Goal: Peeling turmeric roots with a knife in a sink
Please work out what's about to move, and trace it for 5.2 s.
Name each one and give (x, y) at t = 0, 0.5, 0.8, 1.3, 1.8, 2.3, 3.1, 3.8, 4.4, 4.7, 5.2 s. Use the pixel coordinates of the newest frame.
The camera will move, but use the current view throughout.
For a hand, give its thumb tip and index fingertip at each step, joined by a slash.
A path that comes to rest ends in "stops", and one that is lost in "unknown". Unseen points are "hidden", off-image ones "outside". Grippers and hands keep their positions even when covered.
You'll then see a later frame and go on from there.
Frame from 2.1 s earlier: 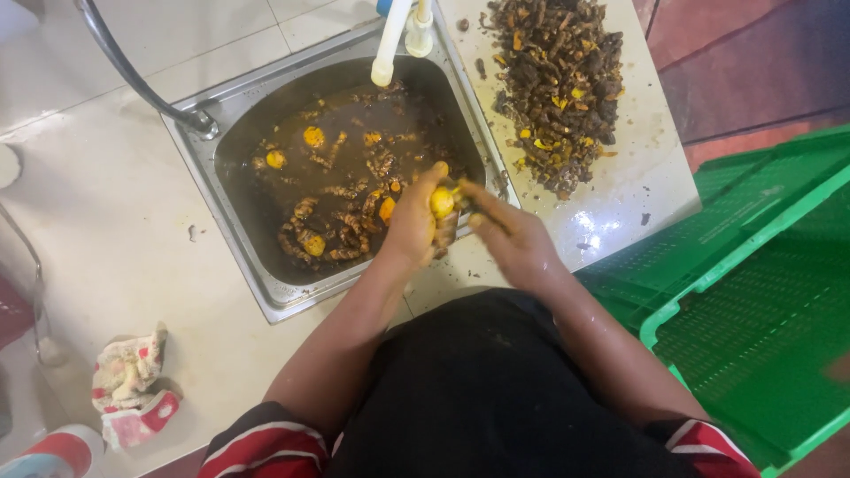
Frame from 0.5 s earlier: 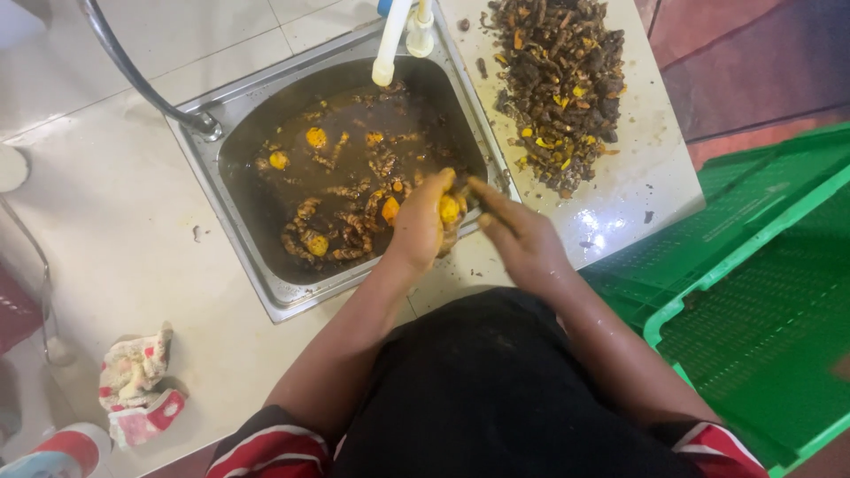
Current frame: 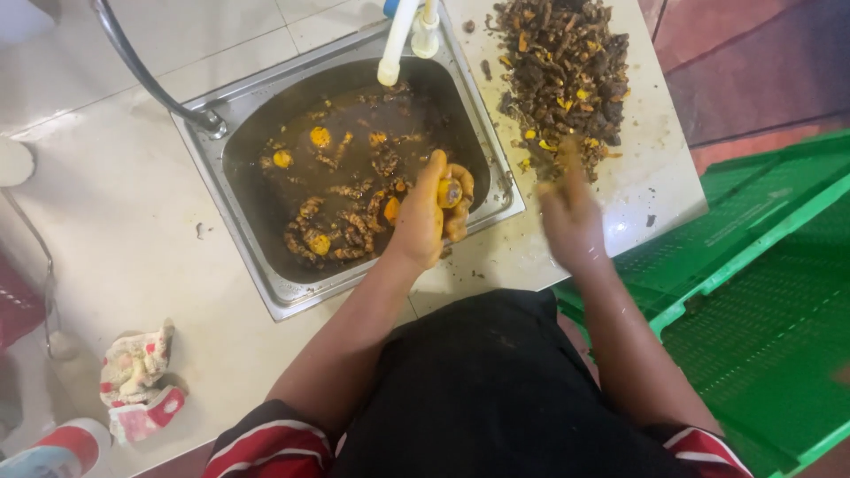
small dark-handled knife: (474, 211) (469, 221) (472, 219) (470, 223) (476, 205) (571, 225) (468, 214) (498, 178) (459, 197) (456, 198) (462, 185)
left hand: (439, 151)/(471, 189) (450, 157)/(469, 180) (446, 167)/(467, 192) (451, 166)/(467, 192) (452, 165)/(477, 184) (442, 153)/(466, 182) (449, 161)/(456, 189) (439, 156)/(455, 173) (419, 148)/(450, 169) (419, 149)/(448, 170) (426, 156)/(451, 175)
right hand: (546, 188)/(566, 137) (466, 232)/(464, 181) (466, 232)/(463, 194) (469, 235)/(464, 197) (482, 220)/(475, 181) (571, 179)/(585, 141) (471, 227)/(466, 185) (499, 190)/(481, 183) (448, 198)/(468, 192) (445, 202)/(464, 194) (447, 202)/(470, 184)

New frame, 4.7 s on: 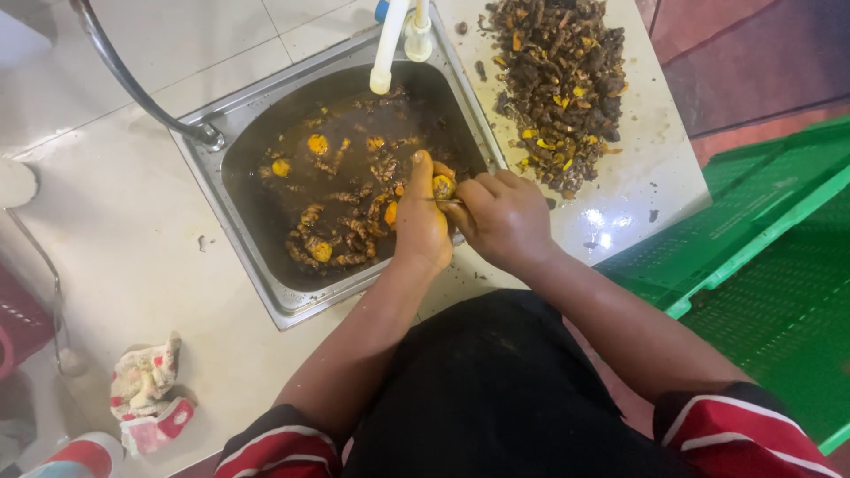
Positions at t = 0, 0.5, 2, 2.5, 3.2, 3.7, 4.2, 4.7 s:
small dark-handled knife: (456, 202) (461, 189) (431, 213) (488, 151) (580, 187) (588, 200) (597, 202) (598, 201)
small round turmeric root: (444, 189) (445, 193) (423, 206) (315, 198) (307, 191) stops
left hand: (416, 155)/(447, 174) (424, 162)/(449, 179) (408, 194)/(416, 203) (301, 187)/(301, 192) (399, 182)/(400, 168) (380, 177)/(374, 177) (408, 181)/(407, 164) (412, 178)/(400, 159)
right hand: (445, 207)/(463, 198) (446, 207)/(470, 187) (423, 218)/(440, 213) (492, 158)/(483, 182) (566, 193)/(566, 170) (582, 193)/(579, 181) (591, 191)/(587, 189) (584, 193)/(589, 189)

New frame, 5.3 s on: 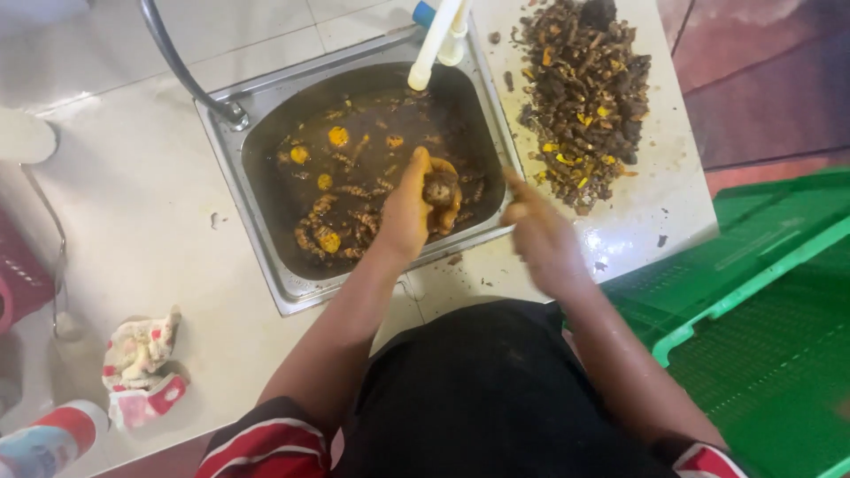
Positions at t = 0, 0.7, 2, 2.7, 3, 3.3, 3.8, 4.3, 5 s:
small dark-handled knife: (515, 186) (467, 211) (461, 213) (480, 223) (554, 223) (495, 215) (588, 202) (470, 222) (488, 205)
thick knobbly turmeric root: (440, 190) (453, 201) (452, 204) (465, 206) (458, 202) (472, 209) (450, 203) (458, 200) (474, 212)
left hand: (423, 152)/(454, 177) (441, 181)/(463, 195) (443, 162)/(463, 181) (446, 180)/(462, 181) (445, 171)/(466, 183) (476, 200)/(484, 194) (440, 169)/(459, 189) (452, 162)/(464, 171) (472, 194)/(492, 193)
right hand: (512, 205)/(501, 173) (471, 220)/(469, 192) (474, 229)/(463, 189) (483, 222)/(468, 193) (561, 189)/(549, 167) (477, 222)/(485, 202) (569, 203)/(579, 196) (469, 232)/(466, 186) (498, 212)/(488, 193)

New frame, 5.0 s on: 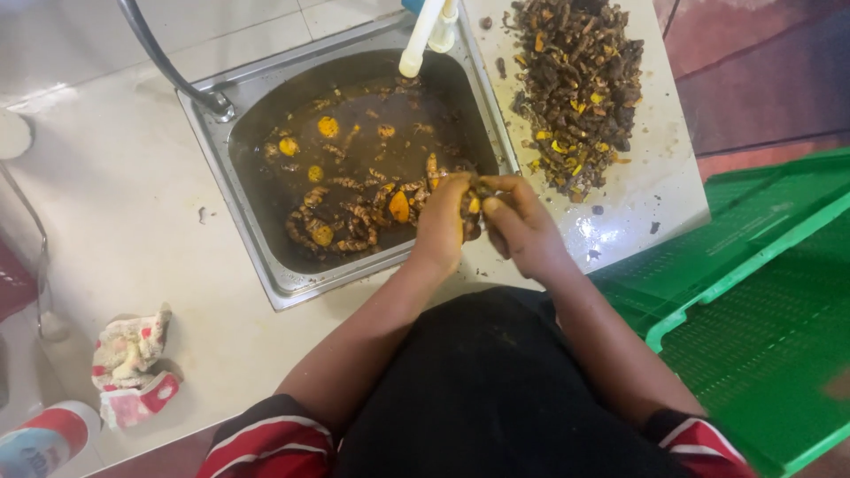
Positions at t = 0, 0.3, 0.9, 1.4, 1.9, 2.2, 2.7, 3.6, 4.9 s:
small dark-handled knife: (486, 197) (579, 188) (473, 225) (468, 214) (469, 210) (483, 199) (476, 203) (465, 210) (465, 209)
thick knobbly turmeric root: (471, 203) (451, 199) (462, 198) (460, 201) (461, 200) (460, 205) (435, 190) (449, 195) (450, 192)
left hand: (469, 185)/(489, 185) (437, 159)/(459, 180) (463, 166)/(474, 172) (447, 173)/(466, 187) (455, 188)/(459, 183) (454, 170)/(471, 186) (424, 152)/(450, 172) (435, 182)/(451, 190) (439, 180)/(454, 178)
right hand: (497, 204)/(486, 184) (572, 190)/(587, 178) (476, 235)/(476, 185) (482, 232)/(469, 193) (477, 226)/(469, 198) (489, 221)/(478, 195) (565, 183)/(591, 147) (463, 218)/(461, 194) (468, 218)/(462, 190)

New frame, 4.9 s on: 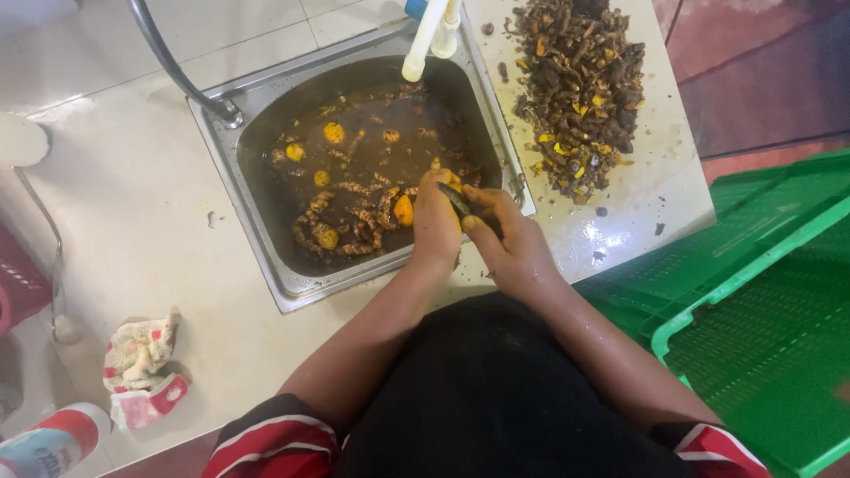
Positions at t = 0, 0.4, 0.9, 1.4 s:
small dark-handled knife: (467, 208) (482, 199) (519, 184) (471, 211)
thick knobbly turmeric root: (453, 193) (471, 204) (463, 186) (461, 190)
left hand: (442, 181)/(457, 179) (466, 191)/(471, 202) (453, 153)/(476, 168) (461, 166)/(472, 174)
right hand: (471, 218)/(465, 190) (488, 206)/(482, 192) (505, 209)/(512, 168) (473, 225)/(474, 179)

